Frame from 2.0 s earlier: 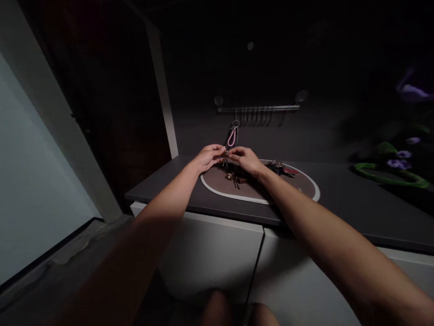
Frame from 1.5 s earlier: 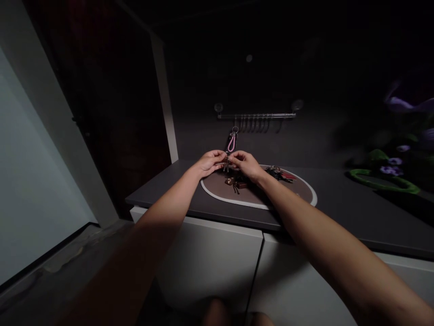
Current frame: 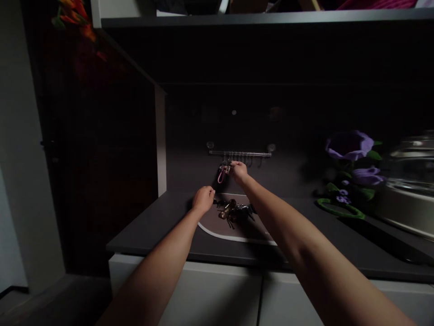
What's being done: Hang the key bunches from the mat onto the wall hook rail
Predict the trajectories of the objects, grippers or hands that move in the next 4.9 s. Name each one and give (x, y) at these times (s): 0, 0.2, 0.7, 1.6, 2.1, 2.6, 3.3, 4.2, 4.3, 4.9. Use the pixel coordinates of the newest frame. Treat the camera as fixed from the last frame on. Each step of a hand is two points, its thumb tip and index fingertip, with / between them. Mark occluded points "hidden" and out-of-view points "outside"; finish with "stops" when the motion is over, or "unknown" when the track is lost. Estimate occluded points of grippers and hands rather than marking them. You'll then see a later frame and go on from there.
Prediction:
small black-headed key bunch: (216, 201) (216, 201) (216, 201) (216, 201) (216, 201) (216, 201) (214, 203) (222, 195) (222, 196) (225, 192)
left hand: (214, 191)/(214, 194) (214, 191)/(214, 194) (212, 191)/(213, 194) (210, 190)/(212, 193) (209, 195)/(212, 194) (210, 198)/(213, 197) (214, 195)/(214, 197) (221, 188)/(221, 188) stops
right hand: (229, 163)/(232, 162) (229, 163)/(230, 161) (229, 167)/(229, 164) (230, 175)/(230, 174) (229, 193)/(226, 189) (226, 198)/(221, 196) (225, 199)/(221, 196) (223, 192)/(223, 193) (223, 192)/(223, 193) (227, 189)/(226, 190)

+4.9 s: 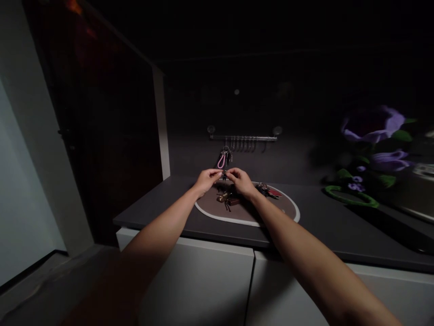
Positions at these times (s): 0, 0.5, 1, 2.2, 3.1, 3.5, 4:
small black-headed key bunch: (224, 176) (239, 165) (234, 152) hidden (233, 153) stops
left hand: (222, 173)/(223, 171) (221, 180)/(223, 182) (220, 180)/(222, 182) (218, 179)/(220, 181) (222, 192)/(221, 189) (218, 189)/(220, 188) (216, 187)/(218, 189)
right hand: (226, 174)/(226, 174) (239, 159)/(241, 163) (235, 145)/(235, 148) unknown

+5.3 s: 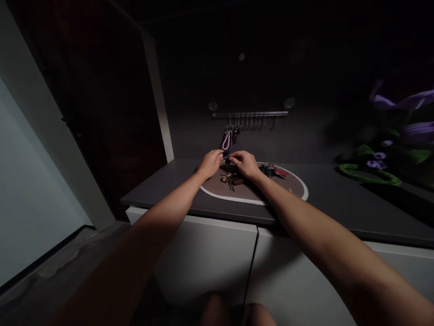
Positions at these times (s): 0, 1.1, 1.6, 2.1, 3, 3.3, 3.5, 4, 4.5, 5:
key bunch with black fob: (226, 158) (240, 155) (245, 133) stops
left hand: (221, 155)/(225, 154) (225, 160)/(227, 162) (223, 159)/(224, 165) (224, 159)/(224, 165) (221, 156)/(222, 163) (221, 157)/(222, 158) (224, 156)/(226, 155) (242, 162)/(243, 162) (243, 170)/(240, 171) (238, 165)/(238, 166)
right hand: (230, 158)/(229, 158) (240, 149)/(240, 152) (249, 126)/(248, 128) (246, 123)/(243, 126) (244, 131)/(244, 131) (246, 135)/(247, 133) (249, 137)/(249, 135) (257, 154)/(254, 151) (251, 162)/(248, 160) (250, 164)/(247, 163)

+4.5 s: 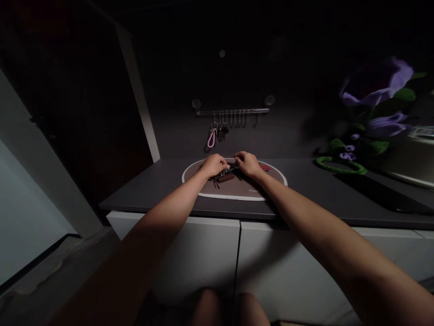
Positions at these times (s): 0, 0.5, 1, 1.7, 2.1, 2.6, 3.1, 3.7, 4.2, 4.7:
silver keys with dark red tag: (227, 169) (226, 167) (226, 161) (230, 158) (237, 152) (235, 129) (231, 130) stops
left hand: (229, 167)/(226, 167) (224, 162)/(224, 163) (223, 154)/(225, 156) (227, 154)/(228, 155) (228, 158)/(228, 162) (229, 161)/(229, 165) (229, 161)/(228, 165) (228, 161)/(227, 165) (228, 159)/(227, 164) (230, 155)/(231, 157)
right hand: (236, 158)/(234, 157) (235, 161)/(232, 159) (228, 160)/(227, 158) (231, 154)/(231, 154) (235, 147)/(238, 150) (236, 122)/(236, 124) (235, 122)/(233, 122) (234, 130)/(234, 128) (236, 134)/(235, 129) (240, 137)/(239, 132)

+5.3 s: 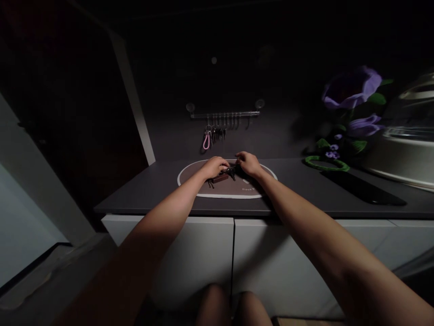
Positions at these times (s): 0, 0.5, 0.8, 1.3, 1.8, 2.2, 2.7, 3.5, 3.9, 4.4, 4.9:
large dark key bunch: (231, 171) (231, 171) (231, 171) (229, 171) (227, 167) (226, 167) (228, 164) (226, 157) (225, 157) (228, 158) (230, 157)
right hand: (240, 160)/(235, 156) (240, 162)/(234, 159) (239, 162)/(233, 159) (235, 162)/(231, 159) (228, 157)/(226, 159) (227, 163)/(225, 160) (228, 160)/(227, 157) (229, 156)/(228, 153) (228, 156)/(228, 153) (229, 155)/(230, 154) (232, 151)/(234, 154)

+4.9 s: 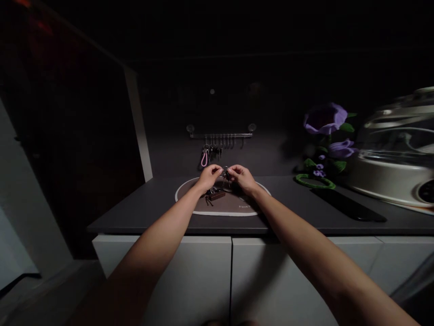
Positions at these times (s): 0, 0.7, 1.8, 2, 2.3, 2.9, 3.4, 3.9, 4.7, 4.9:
large dark key bunch: (226, 175) (230, 171) (227, 153) stops
left hand: (223, 170)/(223, 170) (222, 170)/(223, 170) (218, 174)/(220, 176) (218, 174)/(220, 176) (217, 174)/(219, 175) (211, 170)/(213, 171) (211, 173)/(213, 174) (214, 177)/(216, 176) (212, 182)/(212, 184) (213, 179)/(213, 180)
right hand: (228, 169)/(229, 172) (233, 164)/(235, 167) (229, 145)/(230, 148) (228, 144)/(228, 146) (228, 142)/(228, 144) (226, 147)/(227, 149) (227, 154)/(229, 152) (227, 160)/(229, 157) (227, 179)/(224, 176) (225, 179)/(222, 177)

